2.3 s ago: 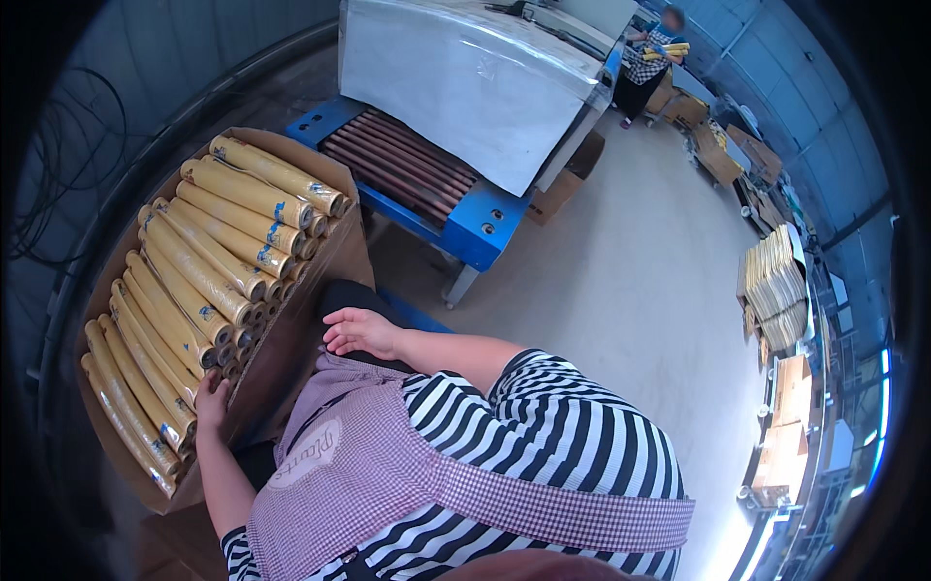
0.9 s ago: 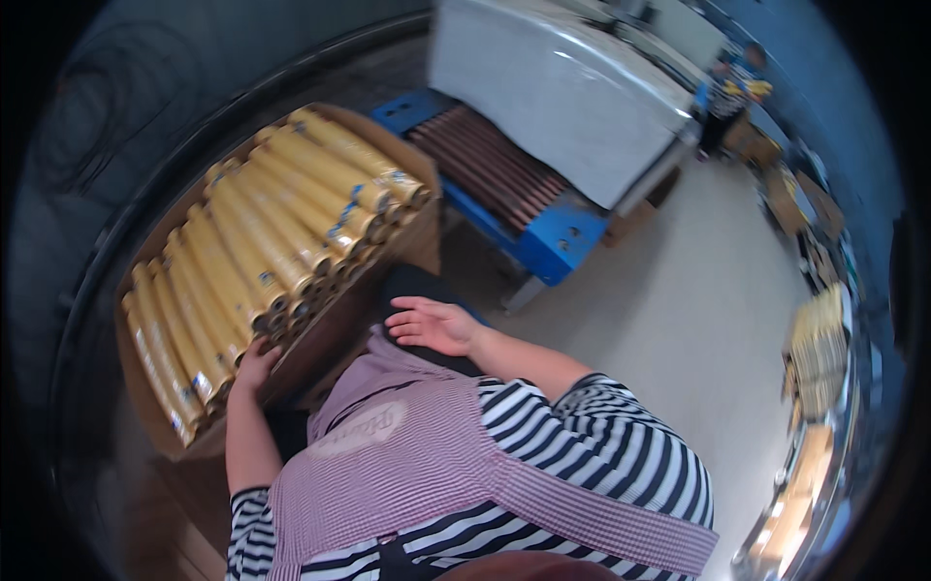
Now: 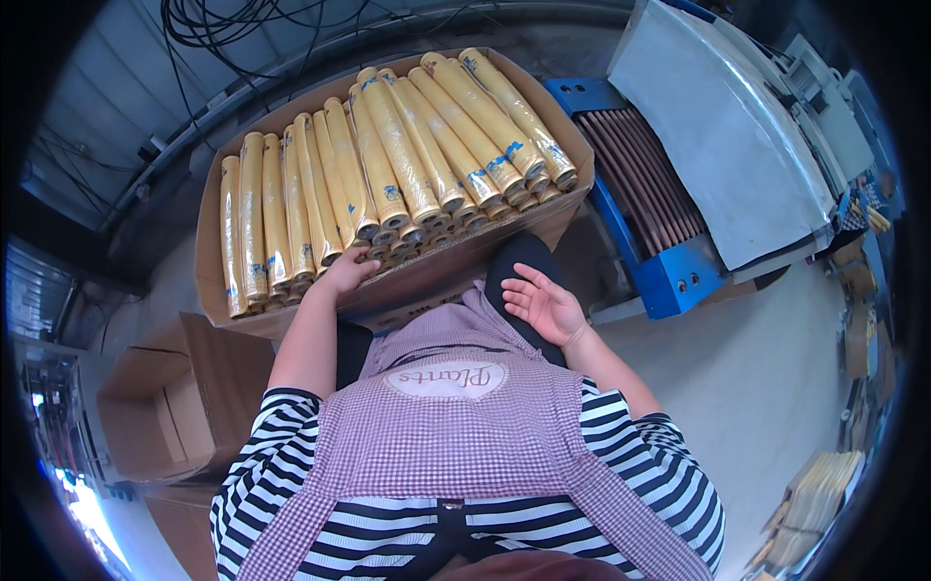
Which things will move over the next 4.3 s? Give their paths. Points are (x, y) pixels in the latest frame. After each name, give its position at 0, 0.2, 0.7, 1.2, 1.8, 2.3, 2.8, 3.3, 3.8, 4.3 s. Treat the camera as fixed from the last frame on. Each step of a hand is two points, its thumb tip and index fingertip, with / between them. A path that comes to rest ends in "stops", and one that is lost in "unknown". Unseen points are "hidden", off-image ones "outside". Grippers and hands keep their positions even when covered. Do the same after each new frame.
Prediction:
yellow shrink-wrapped roll: hidden hidden hidden hidden hidden hidden (670, 200) (670, 200) (639, 200) (457, 250)
left hand: (381, 265)/(369, 250) (382, 264)/(371, 250) (381, 263)/(370, 251) (380, 263)/(370, 251) (378, 261)/(367, 250) (381, 264)/(363, 240) (374, 259)/(360, 242) (368, 258)/(361, 246) (364, 257)/(358, 247) (372, 170)/(373, 164)

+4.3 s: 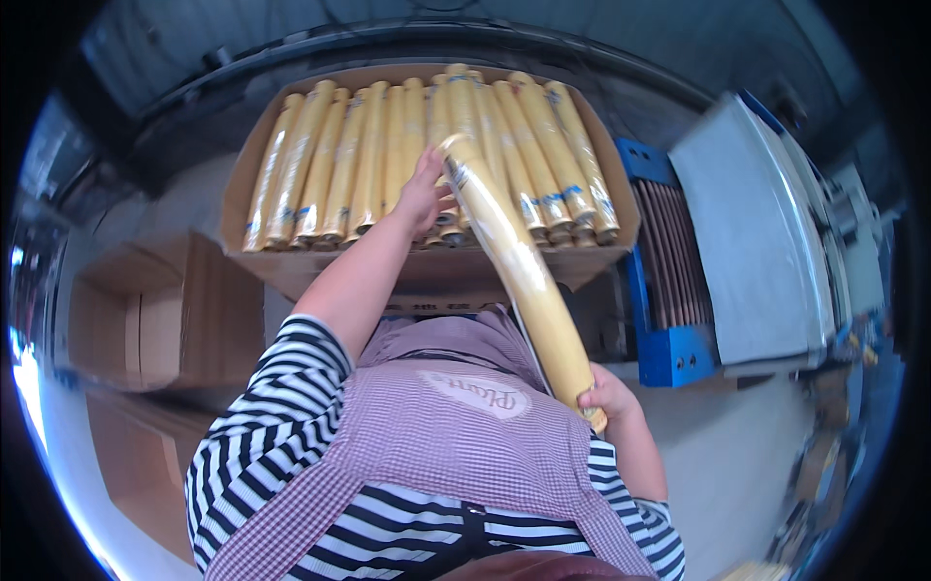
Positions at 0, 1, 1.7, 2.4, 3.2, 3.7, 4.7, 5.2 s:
yellow shrink-wrapped roll: (521, 269) (326, 144) (325, 154) stops
yellow shrink-wrapped roll: hidden (682, 265) (676, 269) (483, 243) (381, 138) (350, 140) stops
left hand: (440, 162)/(438, 157) (347, 185)/(330, 158) (305, 229)/(327, 198) (386, 123)/(405, 122) (413, 163)/(375, 138) (358, 224)/(354, 178) (348, 233)/(343, 201) (373, 262)/(370, 252)
right hand: (583, 399)/(553, 367) (536, 292)/(530, 283) (677, 270)/(661, 263) (577, 373)/(557, 350) (556, 263)/(517, 259) (541, 314)/(532, 309) stops

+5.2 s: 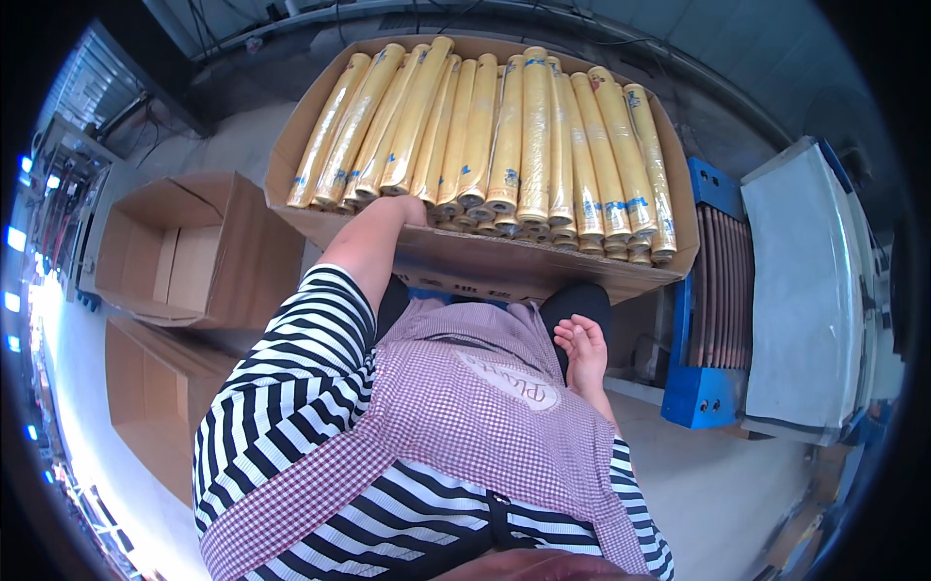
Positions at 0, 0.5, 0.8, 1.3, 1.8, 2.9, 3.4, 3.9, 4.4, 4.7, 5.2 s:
yellow shrink-wrapped roll: hidden hidden (761, 360) (761, 360) (761, 360) (529, 286) (513, 124) (452, 113) stops
left hand: (424, 236)/(422, 225) (429, 229)/(425, 223) (444, 231)/(428, 237) (441, 236)/(432, 237) (439, 234)/(435, 231) (458, 144)/(448, 143) (551, 205)/(505, 155) (448, 206)/(456, 151) (445, 199)/(439, 158) (441, 236)/(428, 246) (444, 233)/(429, 243)
right hand: (578, 326)/(574, 318) (577, 328)/(573, 319) (570, 325)/(567, 317) (608, 325)/(598, 318) (708, 354)/(675, 338) (644, 392)/(609, 389) (608, 263)/(566, 248) (584, 325)/(575, 317) stops

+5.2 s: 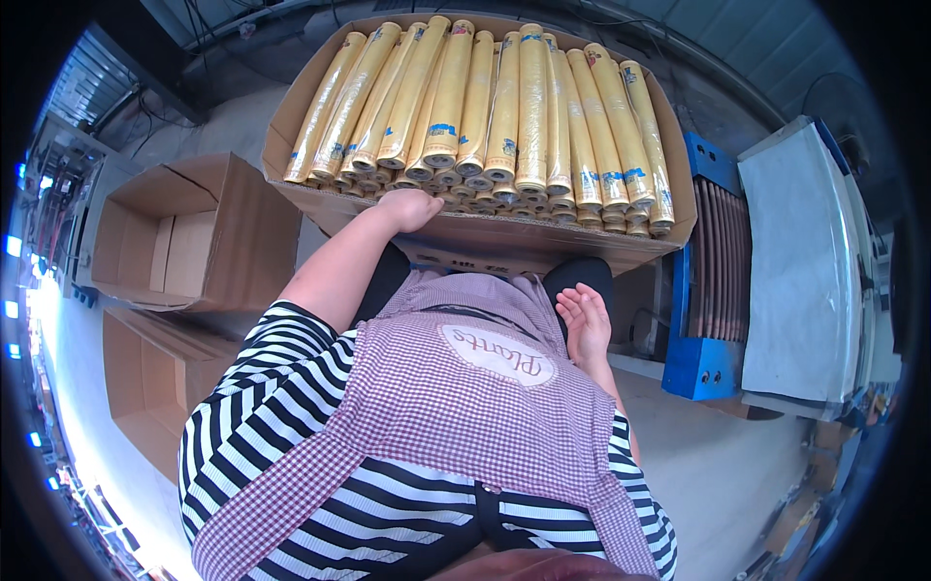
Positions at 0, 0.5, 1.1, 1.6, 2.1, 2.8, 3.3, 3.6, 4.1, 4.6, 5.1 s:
yellow shrink-wrapped roll: hidden hidden (737, 290) (737, 290) (721, 288) (539, 242) (538, 183) (512, 81) (496, 84) stops
left hand: (442, 202)/(427, 213) (438, 200)/(427, 210) (438, 199)/(427, 208) (431, 194)/(427, 202) (433, 191)/(430, 198) (475, 112)/(477, 112) (501, 80)/(471, 65) (530, 135)/(481, 106) (484, 169)/(500, 125) (485, 185)/(491, 136) (467, 202)/(456, 209)
right hand: (587, 294)/(580, 286) (589, 296)/(582, 287) (590, 295)/(580, 286) (625, 296)/(600, 286) (723, 293)/(707, 270) (605, 378)/(583, 346) (646, 321)/(603, 307) (599, 208)/(561, 191) (589, 282)/(575, 268) unknown

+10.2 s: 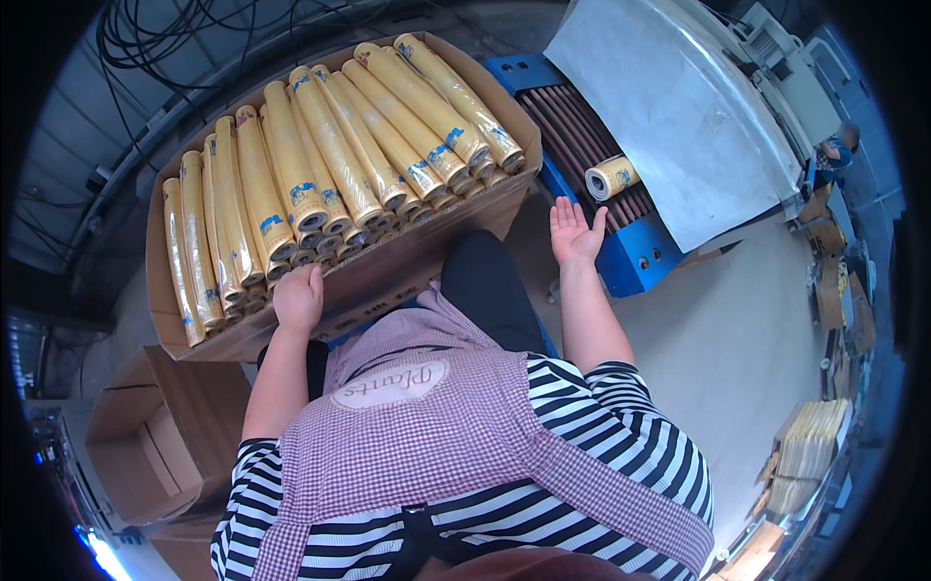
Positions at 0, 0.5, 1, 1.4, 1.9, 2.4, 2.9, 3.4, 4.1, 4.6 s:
yellow shrink-wrapped roll: (612, 177) (596, 177) (451, 209) (368, 103) (369, 119) stops
right hand: (607, 208)/(573, 202) (597, 189)/(576, 177) (481, 308)/(471, 280) (386, 153)/(396, 148) (415, 166)/(430, 160) (470, 193)/(481, 169) (480, 224)/(488, 189) (482, 224)/(488, 189) (482, 224)/(489, 188) (594, 195)/(571, 199)

